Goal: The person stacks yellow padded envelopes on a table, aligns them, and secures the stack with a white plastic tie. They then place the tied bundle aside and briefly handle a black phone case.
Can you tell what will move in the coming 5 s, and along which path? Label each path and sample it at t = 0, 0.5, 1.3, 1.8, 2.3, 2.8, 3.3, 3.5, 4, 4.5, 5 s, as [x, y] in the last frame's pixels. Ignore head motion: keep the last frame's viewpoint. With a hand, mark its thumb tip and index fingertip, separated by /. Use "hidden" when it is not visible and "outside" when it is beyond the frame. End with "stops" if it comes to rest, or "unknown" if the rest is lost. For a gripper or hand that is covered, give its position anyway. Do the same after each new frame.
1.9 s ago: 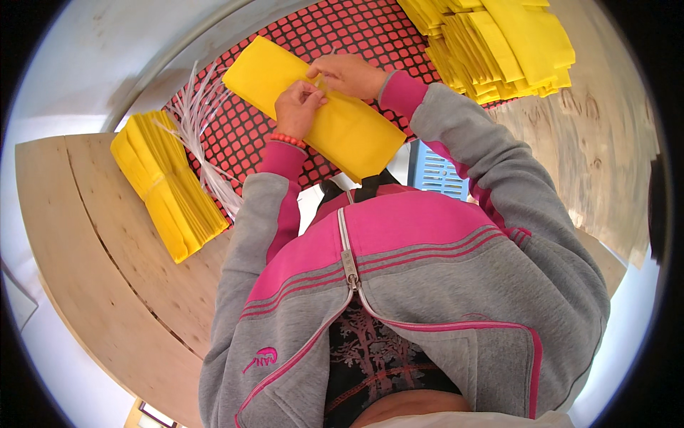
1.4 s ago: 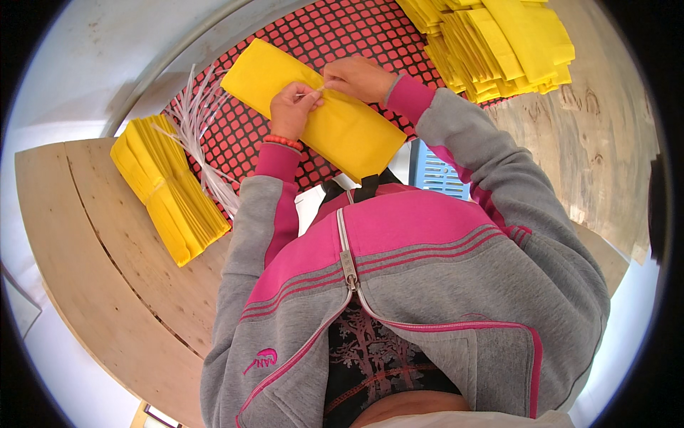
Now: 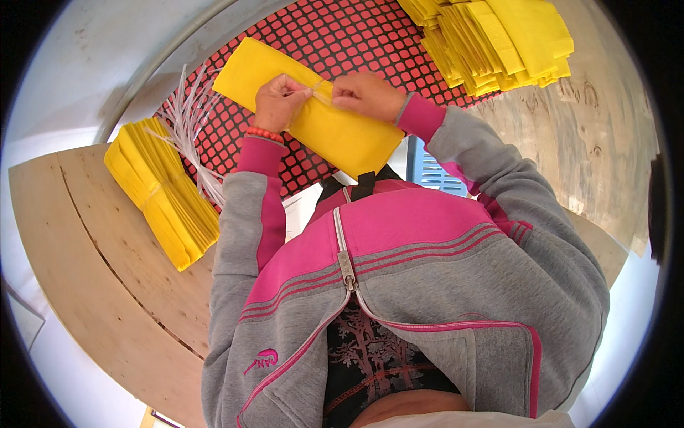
white plastic tie: [317, 92] [314, 88] [307, 87] [307, 94] [305, 86] [331, 47] [347, 61] [354, 59] [357, 56] [343, 60] [336, 54]
left hand: [309, 92]/[302, 92] [307, 91]/[301, 90] [304, 91]/[297, 86] [293, 92]/[288, 92] [294, 107]/[289, 107] [235, 140]/[241, 139] [226, 159]/[232, 155] [225, 160]/[231, 155] [223, 157]/[230, 152] [224, 154]/[230, 149] [232, 151]/[238, 146]
right hand: [337, 99]/[339, 96] [322, 92]/[328, 85] [334, 51]/[333, 48] [320, 86]/[318, 81] [326, 71]/[325, 72] [343, 53]/[339, 56] [360, 44]/[353, 45] [370, 40]/[360, 41] [407, 38]/[405, 39] [352, 56]/[363, 58] [338, 45]/[342, 48]

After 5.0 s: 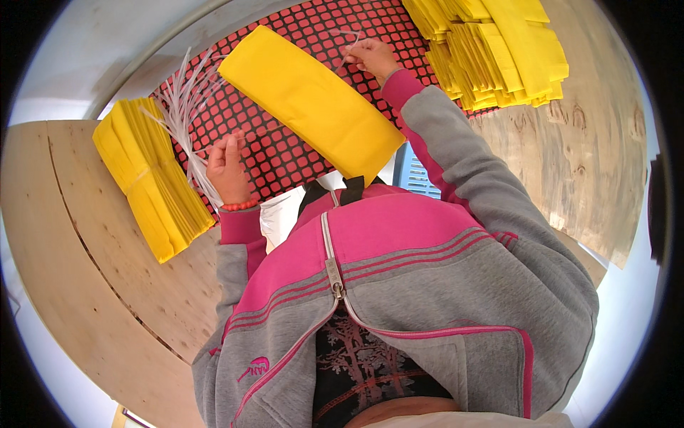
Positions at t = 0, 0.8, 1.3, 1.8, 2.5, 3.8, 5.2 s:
white plastic tie: [346, 56] [328, 68] [319, 71] [310, 74] [322, 84] [321, 83] [321, 76]
left hand: [231, 139]/[237, 134] [311, 83]/[316, 78] [313, 86]/[319, 84] [307, 76]/[317, 80] [318, 91]/[321, 85] [301, 79]/[309, 86] [315, 83]/[315, 83]
right hand: [346, 47]/[350, 51] [316, 104]/[310, 96] [296, 84]/[299, 74] [321, 76]/[323, 70] [326, 70]/[326, 69] [321, 63]/[320, 69] [321, 72]/[323, 77]

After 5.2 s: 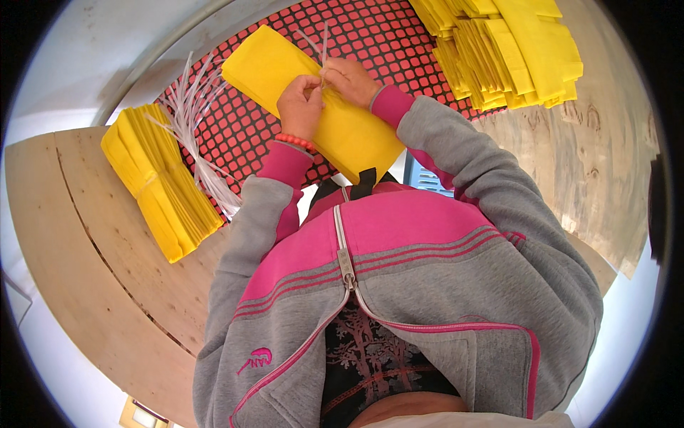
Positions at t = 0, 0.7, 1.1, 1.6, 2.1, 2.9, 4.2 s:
right hand: [323, 73]/[326, 77] [327, 70]/[333, 74] [312, 74]/[318, 78] [320, 73]/[311, 71] [326, 88]/[331, 87] [315, 77]/[311, 74] [320, 83]/[314, 80]

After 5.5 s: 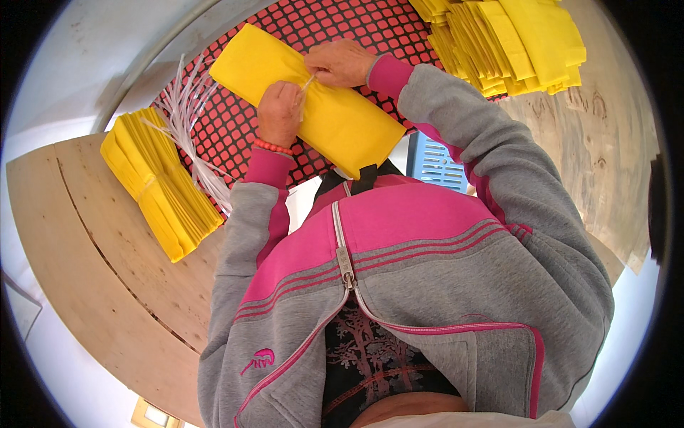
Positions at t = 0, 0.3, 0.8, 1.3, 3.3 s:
stack of yellow envelopes: [309, 101] [309, 99] [307, 97] [301, 98] [302, 87]
left hand: [301, 92]/[296, 93] [284, 103]/[277, 104] [282, 107]/[292, 104] [281, 93]/[288, 80] [290, 121]/[300, 111]
right hand: [319, 73]/[321, 69] [322, 70]/[325, 61] [305, 76]/[319, 68] [302, 80]/[306, 80] [310, 58]/[300, 69]

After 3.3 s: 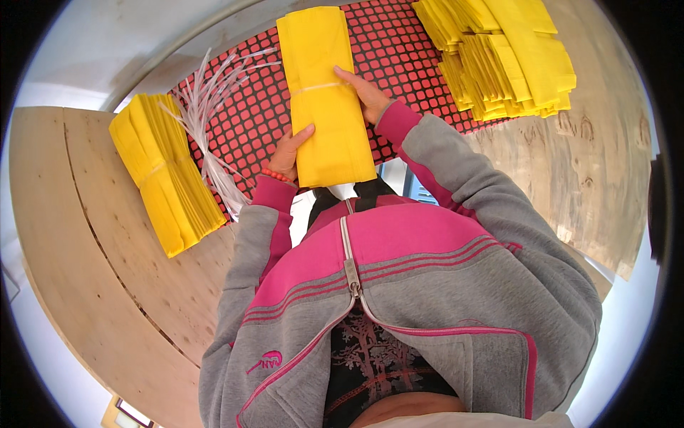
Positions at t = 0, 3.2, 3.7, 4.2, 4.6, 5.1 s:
stack of yellow envelopes: [324, 96] [348, 61] [348, 54] [349, 54] [335, 58] [316, 89]
white plastic tie: [320, 87] [338, 30] [338, 24] [340, 26] [330, 36] [314, 80]
left hand: [310, 126]/[318, 120] [350, 131]/[334, 124] [338, 120]/[332, 115] [348, 125]/[331, 119] [328, 130]/[307, 108] [313, 135]/[313, 126]

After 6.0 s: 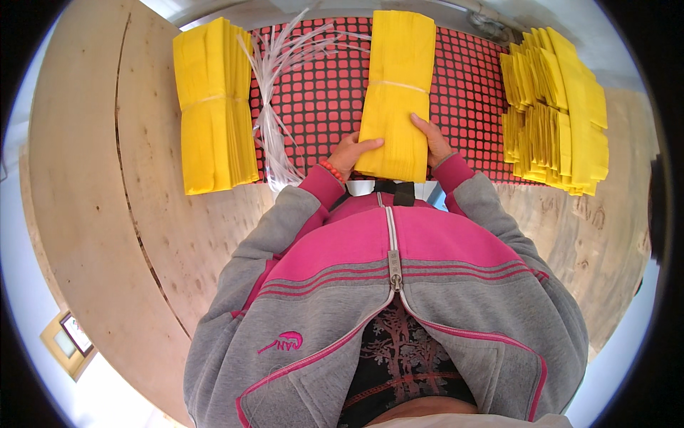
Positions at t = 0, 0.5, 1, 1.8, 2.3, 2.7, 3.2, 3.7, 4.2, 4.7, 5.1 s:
stack of yellow envelopes: [398, 94] [403, 91] [280, 47] [187, 98] [187, 97] [187, 99] [183, 95] stops
white plastic tie: [399, 85] [402, 81] [272, 19] [182, 91] [182, 89] [182, 93] [187, 89] stops
left hand: [381, 141]/[383, 134] [386, 150]/[383, 130] [258, 146]/[250, 112] [168, 178]/[169, 167] [167, 176]/[170, 166] [166, 187]/[175, 178] [284, 209]/[286, 208] [344, 178]/[351, 155] [337, 168]/[345, 149] [328, 274]/[330, 267] [322, 273]/[319, 267]
right hand: [415, 115]/[401, 115] [423, 98]/[406, 98] [307, 43]/[290, 41] [190, 106]/[194, 100] [193, 109]/[196, 102] [204, 97]/[211, 100] [361, 143]/[353, 151] [399, 191]/[396, 192] [439, 205]/[435, 208] [398, 235]/[394, 238] [363, 182]/[361, 185]

